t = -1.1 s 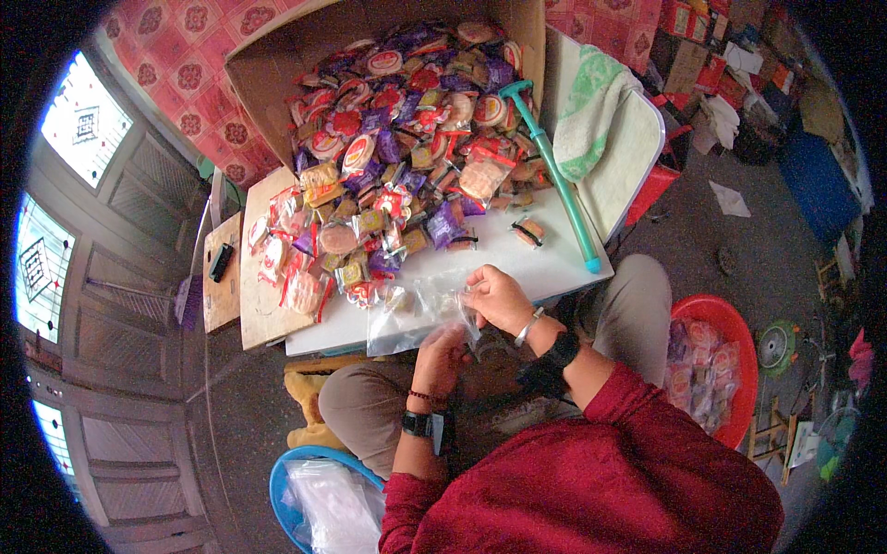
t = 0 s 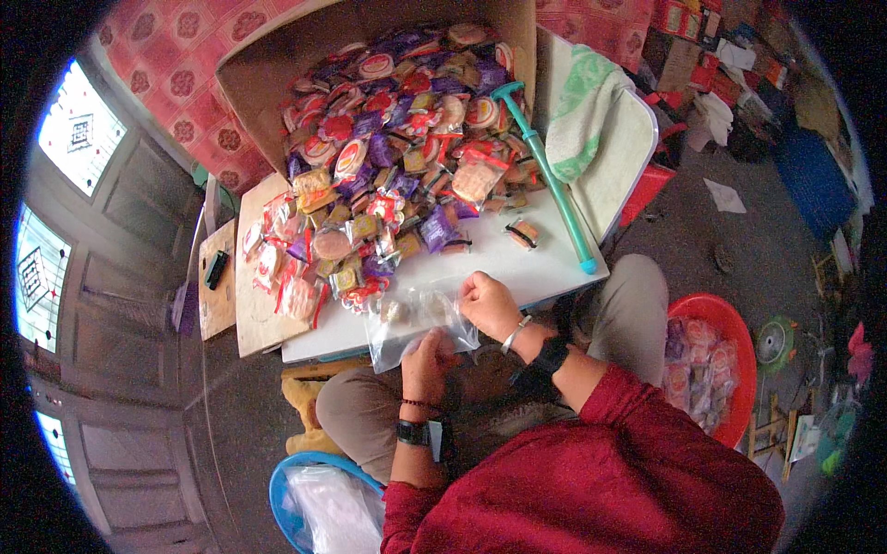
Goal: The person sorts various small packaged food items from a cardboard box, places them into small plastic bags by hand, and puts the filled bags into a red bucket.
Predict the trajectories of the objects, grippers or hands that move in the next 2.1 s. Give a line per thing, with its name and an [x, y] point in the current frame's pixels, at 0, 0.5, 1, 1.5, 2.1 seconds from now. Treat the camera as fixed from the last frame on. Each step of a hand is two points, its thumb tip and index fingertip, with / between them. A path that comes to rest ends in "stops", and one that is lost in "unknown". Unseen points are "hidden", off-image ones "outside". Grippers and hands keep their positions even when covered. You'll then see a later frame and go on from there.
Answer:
clear plastic bag with snacks: [421, 323] [446, 314] [441, 312] stops
small wrapped yellow-brown snack: [521, 234] [516, 233] [516, 255] [511, 278] [495, 319]
left hand: [450, 347]/[445, 336] [454, 326]/[462, 335] [457, 337]/[468, 344] [453, 332]/[462, 344] [451, 333]/[464, 338]
right hand: [462, 301]/[466, 293] [515, 251]/[519, 231] [524, 252]/[525, 251] [521, 269]/[511, 275] [498, 316]/[494, 317]

